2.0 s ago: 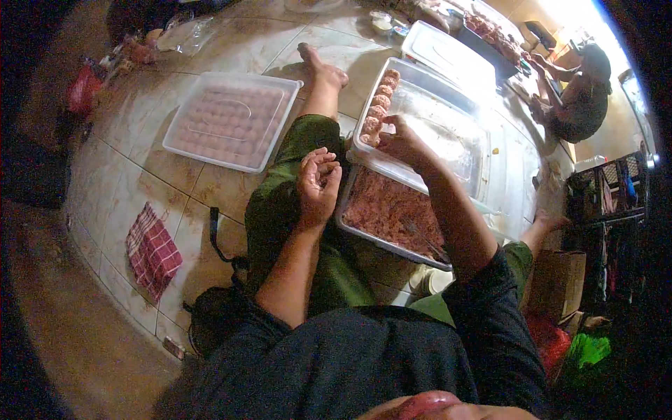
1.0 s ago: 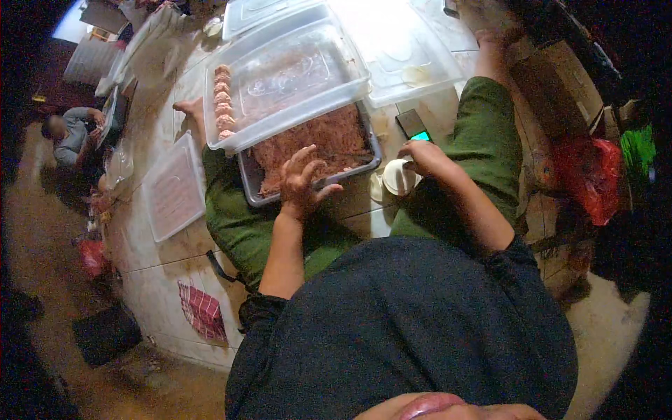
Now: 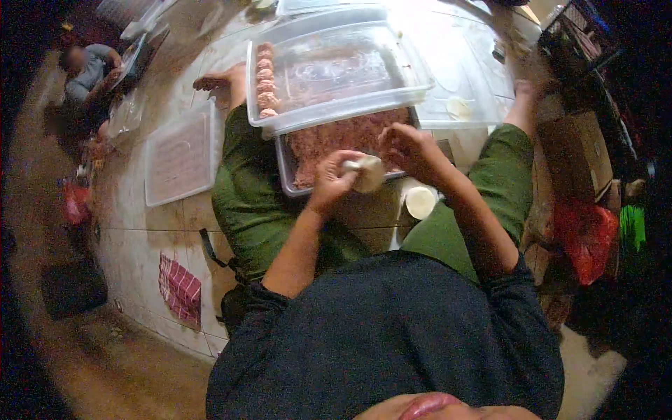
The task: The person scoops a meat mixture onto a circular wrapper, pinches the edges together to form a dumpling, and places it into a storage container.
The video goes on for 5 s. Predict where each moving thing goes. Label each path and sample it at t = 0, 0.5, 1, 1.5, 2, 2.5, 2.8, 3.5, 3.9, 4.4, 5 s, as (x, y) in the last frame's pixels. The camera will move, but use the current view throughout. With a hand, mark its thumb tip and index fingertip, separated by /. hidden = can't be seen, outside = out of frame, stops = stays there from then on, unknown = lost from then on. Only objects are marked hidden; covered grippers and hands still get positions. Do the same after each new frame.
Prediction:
round wrapper formed into a dumpling: (368, 173) (276, 159) (310, 154) (309, 152) (315, 163) (325, 168) (340, 171) (343, 171) (298, 163) (287, 164) (328, 166)
metal fork: hidden hidden hidden (364, 145) (332, 167) (348, 177) (363, 159) (369, 160) (366, 155) (363, 151) (351, 161)
left hand: (364, 175)/(362, 149) (268, 156)/(257, 152) (300, 150)/(298, 143) (291, 143)/(307, 131) (285, 158)/(310, 141) (288, 159)/(319, 138) (295, 155)/(331, 135) (274, 160)/(341, 135) (251, 166)/(289, 145) (248, 164)/(281, 146) (322, 159)/(327, 134)
right hand: (396, 152)/(396, 143) (385, 149)/(389, 151) (366, 159)/(372, 157) (361, 143)/(363, 139) (341, 174)/(336, 167) (363, 186)/(355, 176) (386, 171)/(380, 162) (388, 169)/(380, 161) (386, 134)/(384, 132) (364, 150)/(368, 152) (363, 168)/(360, 160)

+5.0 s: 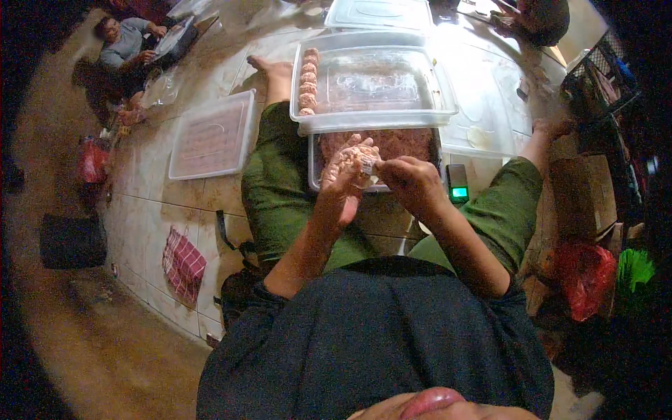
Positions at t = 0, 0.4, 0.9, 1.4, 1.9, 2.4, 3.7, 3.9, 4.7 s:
round wrapper formed into a dumpling: (355, 166) (370, 170) (364, 180) (374, 184) (381, 207) (374, 167) (352, 166) (375, 160) (367, 173)
metal fork: (374, 167) (381, 181) (403, 183) (395, 183) (391, 186) (414, 167) (401, 161) (399, 161) (391, 175)
left hand: (350, 158)/(358, 138) (326, 153)/(368, 142) (345, 158)/(369, 148) (317, 154)/(378, 153) (367, 173)/(382, 177) (368, 159)/(369, 118) (392, 176)/(346, 140) (401, 189)/(355, 135) (402, 183)/(341, 125)
right hand: (385, 173)/(383, 166) (397, 189)/(395, 179) (416, 187)/(419, 182) (409, 187)/(406, 180) (396, 194)/(392, 190) (412, 167)/(396, 156) (386, 194)/(379, 178) (389, 182)/(387, 169) (380, 194)/(379, 183)

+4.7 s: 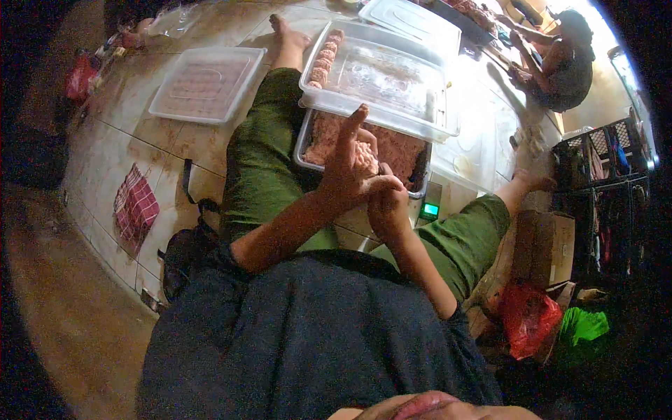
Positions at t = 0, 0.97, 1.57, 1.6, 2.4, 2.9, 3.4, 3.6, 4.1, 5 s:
metal fork: (381, 170) (381, 167) (391, 161) (385, 163) (389, 172) (411, 151) (420, 196) (448, 183) (388, 181) (380, 188)
left hand: (393, 179)/(356, 106) (377, 175)/(375, 151) (373, 175)/(366, 161) (375, 175)/(366, 161) (376, 187)/(367, 171) (371, 185)/(370, 147) (373, 181)/(375, 149) (382, 186)/(376, 170) (375, 186)/(368, 174) (375, 186)/(373, 175)
right hand: (364, 185)/(368, 174) (398, 180)/(397, 165) (400, 178)/(400, 165) (396, 180)/(395, 166) (399, 183)/(400, 170) (420, 166)/(424, 148) (434, 212)/(429, 202) (458, 201)/(455, 195) (399, 193)/(401, 188) (390, 197)/(390, 191)

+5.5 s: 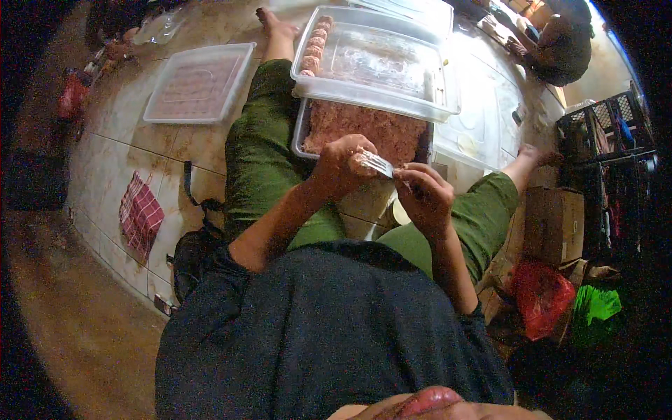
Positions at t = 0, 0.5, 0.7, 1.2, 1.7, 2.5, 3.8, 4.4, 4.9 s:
round wrapper formed into a dumpling: (361, 162) (362, 161) (359, 158) (351, 159) (357, 163) (356, 154) (347, 159) (350, 155) (422, 181)
metal fork: (386, 169) (382, 174) (385, 173) (383, 168) (385, 169) (407, 153) (380, 159) (383, 133) (411, 172)
left hand: (376, 172)/(369, 153) (375, 165)/(377, 137) (374, 168)/(369, 159) (374, 175)/(366, 140) (372, 174)/(371, 158) (377, 175)/(366, 132) (368, 168)/(360, 146) (371, 182)/(357, 120) (367, 178)/(356, 122)
right hand: (401, 179)/(402, 173) (392, 194)/(395, 182) (391, 187)/(393, 176) (403, 180)/(402, 171) (394, 181)/(395, 173) (415, 175)/(415, 164) (392, 175)/(393, 163) (400, 163)/(398, 135) (415, 181)/(417, 165)

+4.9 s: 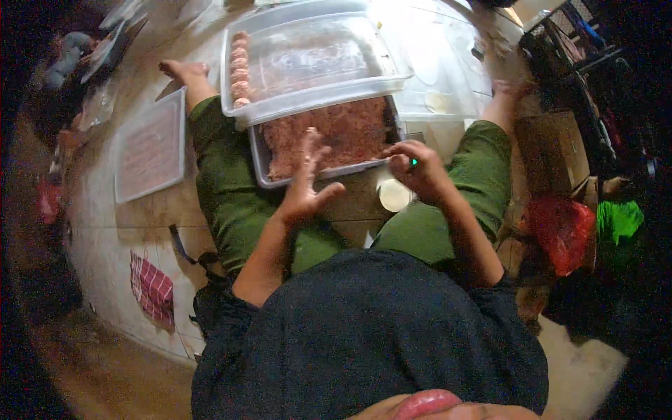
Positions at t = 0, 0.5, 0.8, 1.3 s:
round wrapper formed into a dumpling: (399, 164) (415, 144) stops
left hand: (337, 186)/(306, 131) (294, 152)/(274, 129) (293, 153)/(284, 140) (289, 152)/(287, 141)
right hand: (393, 165)/(388, 149) (414, 148)/(412, 140) (432, 154)/(432, 133) (441, 139)/(435, 135)

